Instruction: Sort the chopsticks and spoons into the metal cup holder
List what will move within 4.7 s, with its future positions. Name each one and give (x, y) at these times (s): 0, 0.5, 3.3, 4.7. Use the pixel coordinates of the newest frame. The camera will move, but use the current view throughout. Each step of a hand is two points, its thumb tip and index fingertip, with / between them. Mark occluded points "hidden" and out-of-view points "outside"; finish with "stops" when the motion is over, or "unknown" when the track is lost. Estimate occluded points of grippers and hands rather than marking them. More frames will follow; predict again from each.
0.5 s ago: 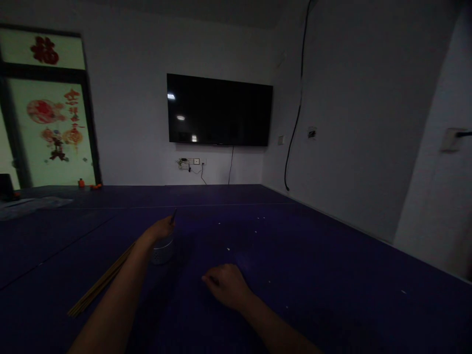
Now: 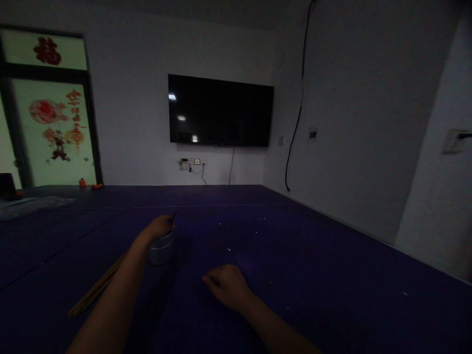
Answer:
left hand: (171, 229)/(173, 229) (166, 228)/(167, 227) (125, 208)/(131, 203) (211, 269)/(217, 273)
right hand: (205, 280)/(208, 287) (205, 280)/(209, 288) (207, 275)/(210, 284) (214, 274)/(213, 280)

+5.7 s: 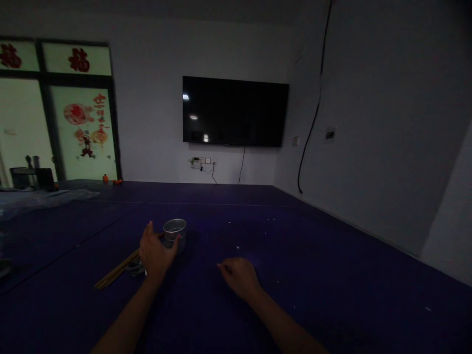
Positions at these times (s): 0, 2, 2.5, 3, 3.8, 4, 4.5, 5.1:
bundle of wooden chopsticks: (128, 262) hidden (133, 258) (129, 260) (121, 258) (118, 251) (204, 243) (214, 237)
right hand: (219, 265)/(223, 275) (219, 265)/(223, 276) (219, 266)/(223, 276) (218, 266)/(222, 276) (218, 267)/(222, 276) (218, 268)/(221, 277) (221, 260)/(218, 250) (214, 271)/(211, 254)

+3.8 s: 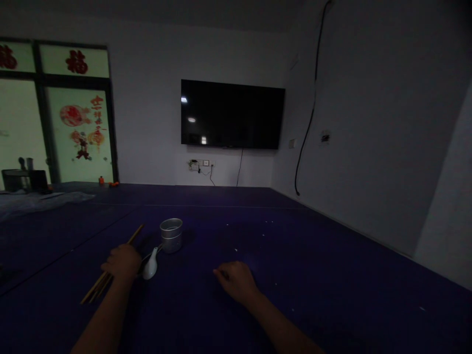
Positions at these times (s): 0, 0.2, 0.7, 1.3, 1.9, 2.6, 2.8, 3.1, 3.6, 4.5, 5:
bundle of wooden chopsticks: (117, 262) (114, 255) (201, 246) (211, 240) (215, 241) (209, 261) (209, 270) stops
left hand: (129, 251)/(126, 251) (123, 245)/(118, 243) (195, 250)/(204, 240) (215, 244)/(216, 243) (219, 249)/(220, 247) (215, 252)/(213, 253) (215, 261)/(214, 263) (214, 264)/(215, 263) (213, 264)/(215, 264) (209, 265)/(213, 262) (211, 260)/(212, 260)
right hand: (216, 270)/(219, 279) (216, 271)/(219, 280) (219, 263)/(216, 253) (212, 274)/(209, 257) (213, 271)/(211, 268) (213, 267)/(213, 271) (214, 267)/(212, 266) (202, 312)/(201, 264) (203, 315)/(202, 264) (203, 302)/(200, 269) (202, 299)/(201, 270)

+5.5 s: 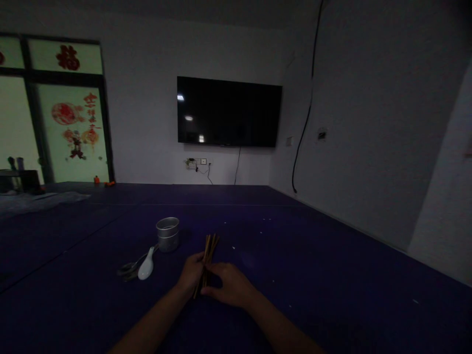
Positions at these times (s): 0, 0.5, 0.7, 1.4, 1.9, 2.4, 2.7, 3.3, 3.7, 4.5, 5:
left hand: (210, 263)/(215, 259) (212, 255)/(215, 259) (212, 254)/(215, 258) (214, 257)/(218, 258) (216, 261)/(219, 263) stops
right hand: (201, 296)/(200, 272) (204, 290)/(206, 281) (204, 290)/(206, 282) (207, 289)/(203, 273) (208, 293)/(204, 277) stops

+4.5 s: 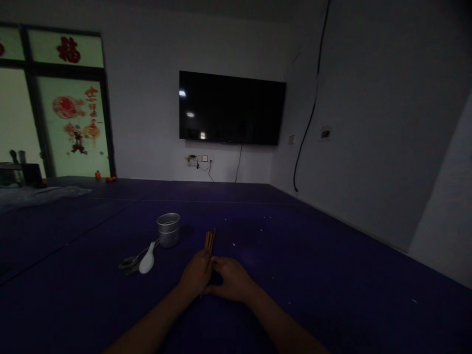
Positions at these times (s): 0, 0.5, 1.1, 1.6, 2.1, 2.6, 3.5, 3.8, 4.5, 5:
left hand: (214, 258)/(217, 260) (213, 258)/(216, 258) (211, 258)/(216, 259) (207, 260)/(214, 261) (206, 260)/(213, 262) (202, 260)/(205, 264) (198, 259)/(199, 261) (198, 257)/(200, 261) (201, 257)/(200, 259) (203, 257)/(201, 257)

